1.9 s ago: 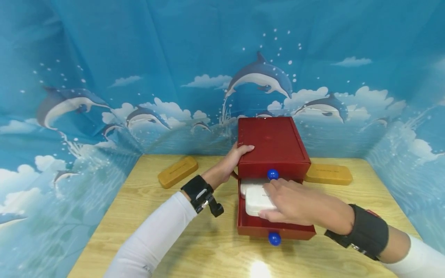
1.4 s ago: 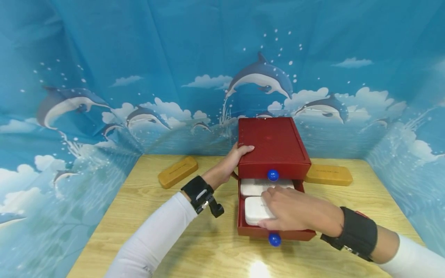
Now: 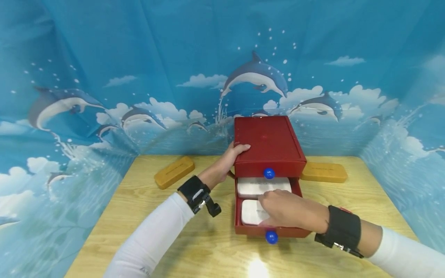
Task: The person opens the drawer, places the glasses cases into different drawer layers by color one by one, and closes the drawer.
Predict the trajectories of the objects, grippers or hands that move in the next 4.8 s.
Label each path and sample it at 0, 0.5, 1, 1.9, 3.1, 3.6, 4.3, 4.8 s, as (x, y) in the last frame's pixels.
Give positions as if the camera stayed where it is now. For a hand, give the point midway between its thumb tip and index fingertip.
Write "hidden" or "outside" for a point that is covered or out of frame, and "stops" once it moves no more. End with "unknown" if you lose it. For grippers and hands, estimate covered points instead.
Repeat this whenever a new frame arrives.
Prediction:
white glasses case: (271, 213) (272, 214) (272, 214) (272, 214) (271, 206) (270, 199) (269, 185) hidden
red drawer with blue knob: (272, 214) (272, 214) (272, 214) (272, 214) (270, 207) (270, 202) (268, 194) (267, 188)
right hand: (260, 218) (260, 213) (262, 232) (273, 253) (266, 237) (266, 227) (264, 211) (262, 200)

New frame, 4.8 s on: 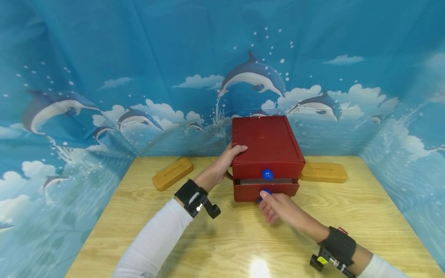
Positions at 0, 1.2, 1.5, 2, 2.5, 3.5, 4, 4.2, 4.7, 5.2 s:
red drawer with blue knob: hidden (263, 197) (263, 197) (263, 197) (263, 197) (265, 207) (265, 211) (265, 213) (266, 216) (267, 220)
right hand: (260, 201) (264, 204) (266, 206) (265, 206) (265, 206) (268, 227) (268, 236) (268, 241) (269, 248) (269, 257)

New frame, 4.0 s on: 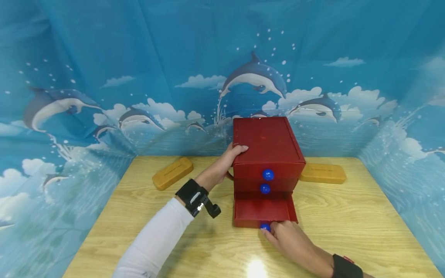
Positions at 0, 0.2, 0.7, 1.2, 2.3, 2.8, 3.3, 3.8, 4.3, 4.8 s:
red drawer with blue knob: (265, 211) (265, 213) (267, 216) (268, 219) stops
right hand: (268, 236) (268, 241) (269, 248) (270, 256) (292, 209) (311, 173) (307, 168) (307, 169) (305, 171) (309, 176)

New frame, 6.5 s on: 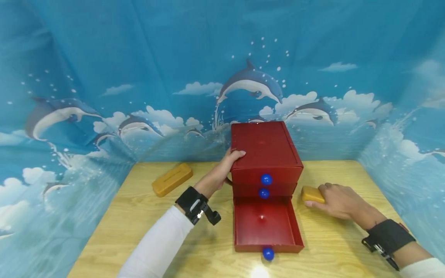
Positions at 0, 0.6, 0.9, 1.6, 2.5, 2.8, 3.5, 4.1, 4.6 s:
yellow glasses case: (325, 198) (321, 203) (314, 207) (285, 216) (265, 222) (263, 222) (264, 212) stops
right hand: (316, 202) (312, 208) (303, 209) (273, 219) (254, 225) (252, 226) (252, 217) (249, 215) (252, 212)

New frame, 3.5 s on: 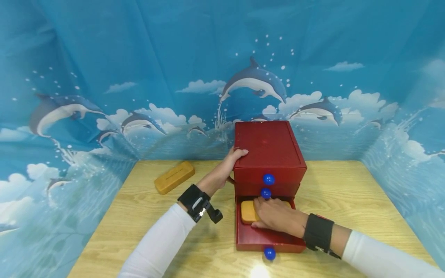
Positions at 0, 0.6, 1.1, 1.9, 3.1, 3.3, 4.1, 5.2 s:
left hand: (243, 146) (242, 146) (242, 146) (242, 146) (240, 146) (241, 146) (240, 147) (189, 165)
right hand: (254, 217) (251, 214) (254, 212) (255, 219) (285, 151) stops

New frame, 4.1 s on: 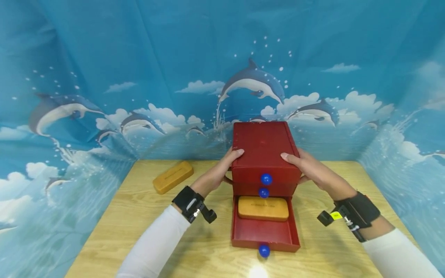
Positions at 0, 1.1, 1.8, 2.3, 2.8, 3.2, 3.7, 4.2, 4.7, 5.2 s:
yellow glasses case: (173, 177) (173, 177) (174, 176) (176, 177) (189, 180) (200, 186) (207, 193) (216, 205) (238, 209) (266, 214)
left hand: (238, 147) (188, 165) (177, 173) (179, 177) (192, 182) (203, 190) (211, 194) (222, 206) (244, 210) (268, 218)

